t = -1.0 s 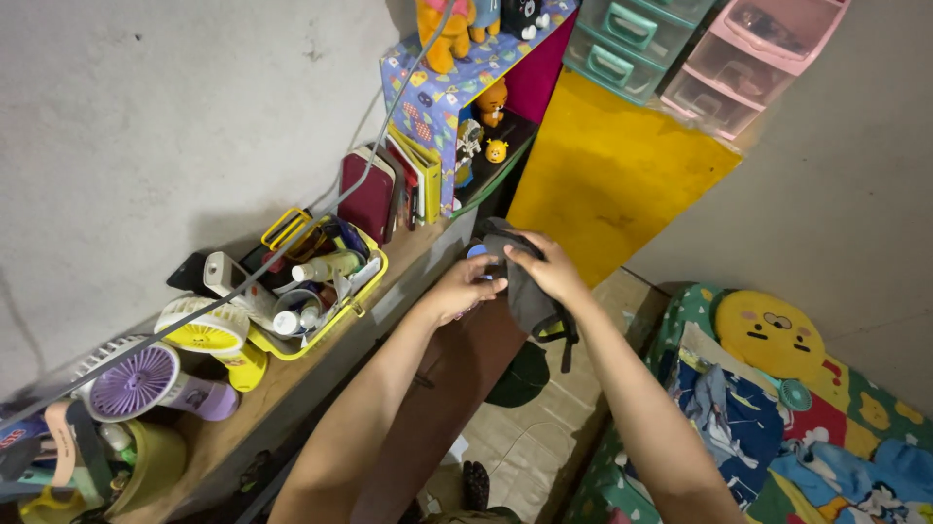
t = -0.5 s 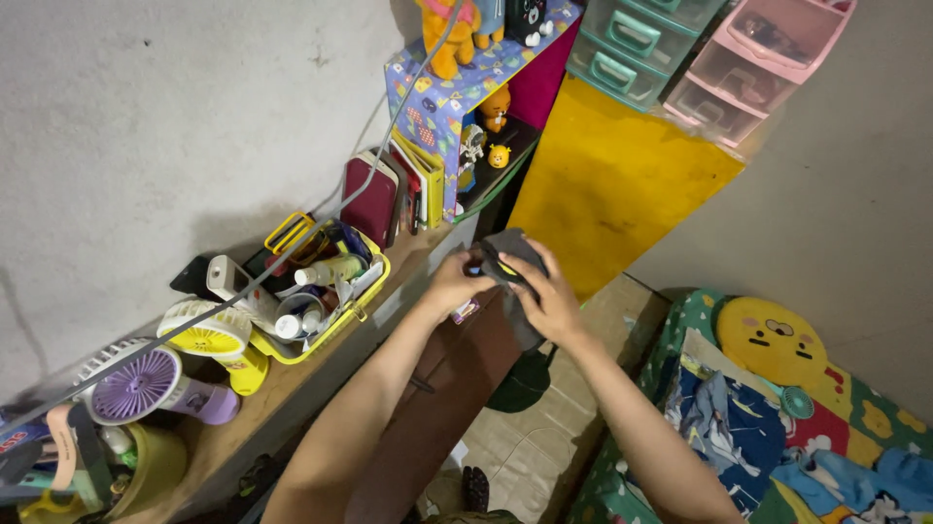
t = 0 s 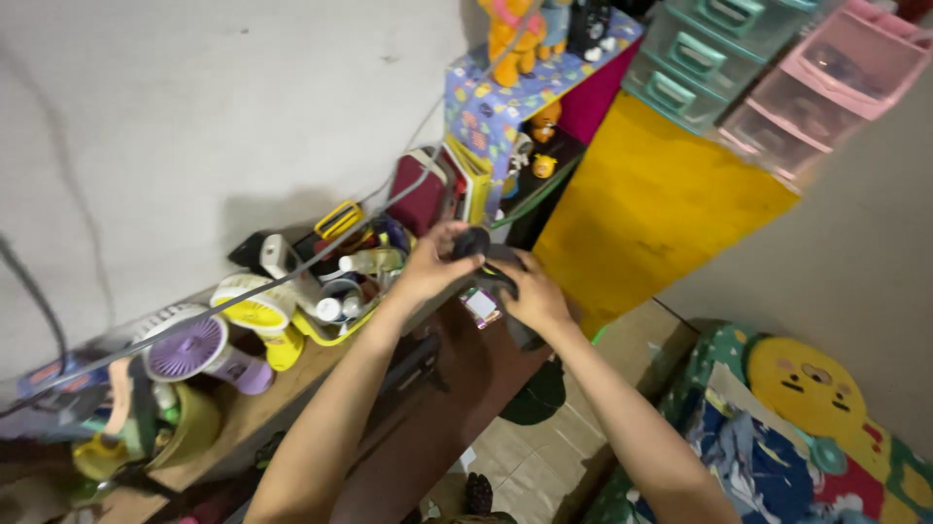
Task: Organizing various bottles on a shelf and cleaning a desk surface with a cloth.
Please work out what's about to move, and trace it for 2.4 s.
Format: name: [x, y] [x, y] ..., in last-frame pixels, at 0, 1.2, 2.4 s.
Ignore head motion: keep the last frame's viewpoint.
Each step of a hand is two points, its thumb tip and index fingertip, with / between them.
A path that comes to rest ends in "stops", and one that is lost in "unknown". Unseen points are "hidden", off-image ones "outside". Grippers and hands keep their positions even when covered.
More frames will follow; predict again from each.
dark gray pouch with strap: [513, 295] [467, 284] [557, 328]
small black item: [468, 245] [421, 237] hidden
left hand: [480, 262]/[472, 229] [437, 245]/[424, 217] [456, 243]/[455, 234]
right hand: [502, 292]/[492, 258] [458, 284]/[436, 254] [535, 312]/[514, 283]

